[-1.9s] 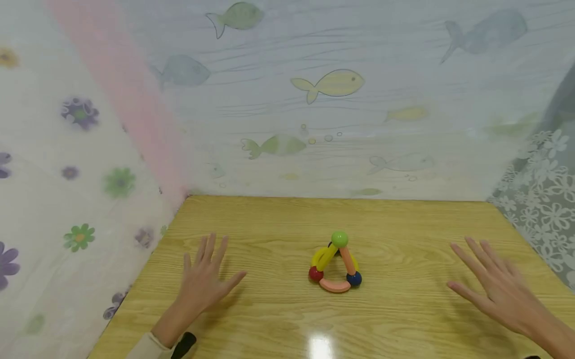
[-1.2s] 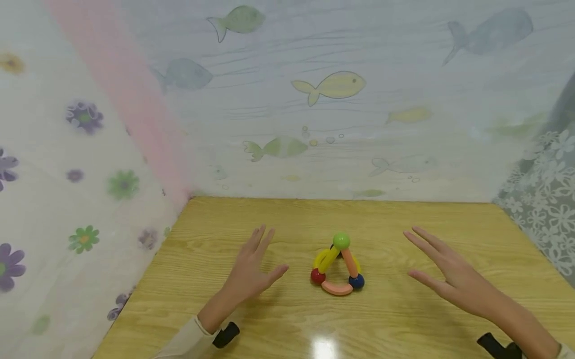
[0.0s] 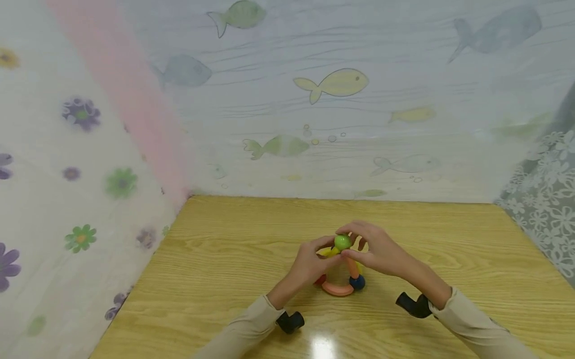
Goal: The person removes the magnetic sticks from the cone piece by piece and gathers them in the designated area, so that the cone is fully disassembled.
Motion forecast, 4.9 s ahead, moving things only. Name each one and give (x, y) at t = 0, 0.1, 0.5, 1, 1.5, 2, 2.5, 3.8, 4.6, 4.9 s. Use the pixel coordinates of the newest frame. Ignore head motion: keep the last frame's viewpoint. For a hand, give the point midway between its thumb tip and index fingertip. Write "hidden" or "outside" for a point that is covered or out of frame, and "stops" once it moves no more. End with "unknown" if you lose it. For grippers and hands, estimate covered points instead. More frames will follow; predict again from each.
green magnetic ball: (342, 242) (343, 242) (343, 242) (344, 241) (345, 240) (348, 238) (350, 235) (381, 223) stops
right hand: (336, 245) (334, 246) (333, 248) (335, 248) (336, 245) (338, 240) (341, 237) (375, 221) stops

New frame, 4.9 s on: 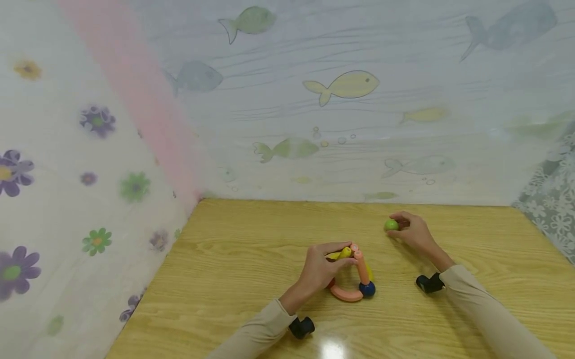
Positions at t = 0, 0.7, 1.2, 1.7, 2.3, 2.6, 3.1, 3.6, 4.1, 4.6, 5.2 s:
straight pink magnetic stick: (354, 246) (354, 246) (354, 246) (354, 246) (354, 246) (354, 246) (354, 246) (354, 246) (354, 246) (351, 248) (367, 242)
straight pink magnetic stick: (362, 268) (362, 268) (362, 268) (365, 270) (374, 270) (380, 271) (391, 282) (399, 294) (397, 307) stops
straight yellow magnetic stick: (341, 254) (341, 254) (341, 255) (341, 255) (333, 258) (326, 262) (315, 266) (303, 275) (303, 282) hidden hidden
left hand: (351, 252) (351, 252) (351, 252) (351, 252) (341, 251) (331, 253) (316, 259) (301, 273) (301, 282) (334, 278) (340, 274)
right hand: (385, 224) (394, 224) (371, 250) (356, 259) (367, 261) (377, 264) (394, 278) (403, 297) (366, 266) (343, 249) (364, 237)

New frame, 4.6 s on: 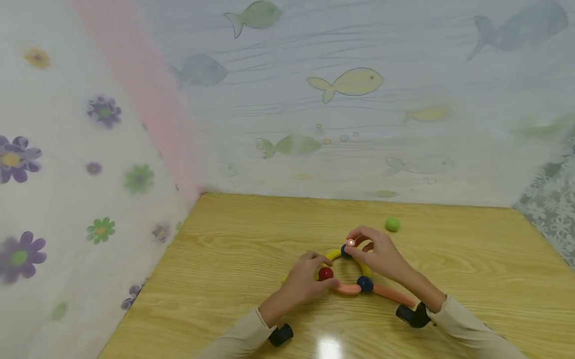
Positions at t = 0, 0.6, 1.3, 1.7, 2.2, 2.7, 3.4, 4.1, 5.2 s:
straight pink magnetic stick: (350, 243) (366, 238) (372, 252) (374, 253) (399, 249) (418, 239) (421, 228) stops
straight yellow magnetic stick: hidden hidden hidden hidden hidden (312, 273) hidden hidden (307, 287)
left hand: (333, 274) (339, 269) (355, 251) (356, 252) (352, 251) (352, 251) (352, 252) (352, 252) (341, 255)
right hand: (343, 245) (364, 234) (364, 253) (368, 253) (392, 249) (409, 239) (414, 228) (420, 226) (418, 239)

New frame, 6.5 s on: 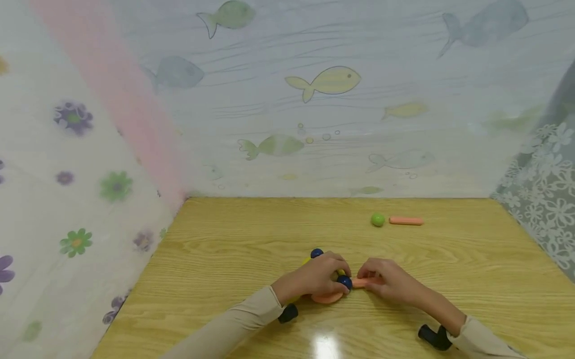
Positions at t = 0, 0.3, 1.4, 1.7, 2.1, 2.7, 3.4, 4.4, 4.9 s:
straight pink magnetic stick: (365, 283) (365, 283) (369, 278) (369, 278) (370, 277) (368, 279) (389, 275) (409, 244) (405, 234)
right hand: (356, 282) (359, 283) (365, 278) (366, 278) (366, 277) (366, 278) (390, 276) (409, 244) (406, 234)

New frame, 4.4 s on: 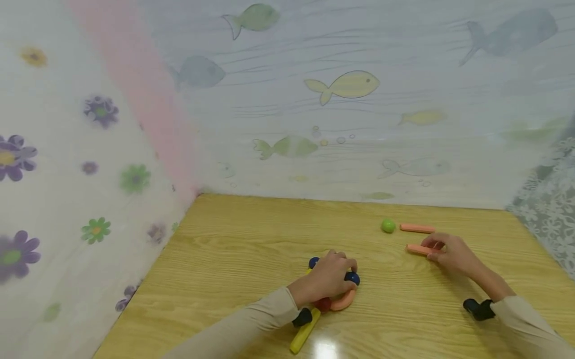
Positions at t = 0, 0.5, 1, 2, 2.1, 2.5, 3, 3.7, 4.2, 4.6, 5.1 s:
straight pink magnetic stick: (423, 250) (419, 240) (417, 238) stops
straight yellow magnetic stick: (305, 331) (305, 331) (309, 336) (361, 337) (365, 337) (373, 327) (371, 295) (365, 289) (366, 294) (380, 289) (414, 264)
ring of curved magnetic sticks and balls: (332, 285) (332, 285) (332, 287) (328, 292) (327, 293) (326, 293) (322, 292) (320, 303) stops
left hand: (354, 280) (353, 280) (352, 279) (334, 270) (332, 270) (327, 269) (318, 267) (345, 293) stops
right hand: (420, 252) (417, 241) (418, 239) (403, 245) (401, 248) (381, 275) (363, 295) (361, 292) (361, 295) (372, 290) (404, 266)

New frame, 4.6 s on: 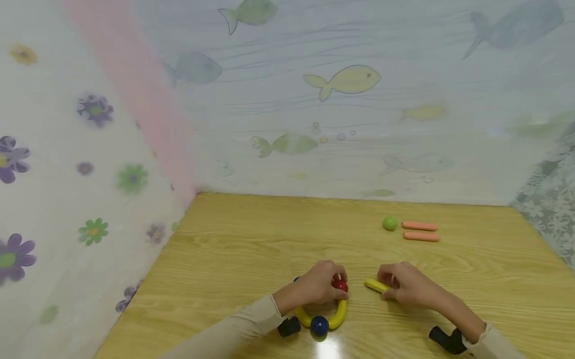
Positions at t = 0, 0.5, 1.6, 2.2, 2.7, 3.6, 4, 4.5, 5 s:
straight yellow magnetic stick: (382, 289) (416, 263) (425, 247) stops
left hand: (345, 290) (345, 290) (345, 290) (345, 291) (344, 289) (305, 285) (307, 287) (306, 289) (308, 281)
right hand: (374, 290) (407, 265) (425, 246) (422, 247) (390, 265) (325, 277) (313, 278) (328, 273) (333, 272)

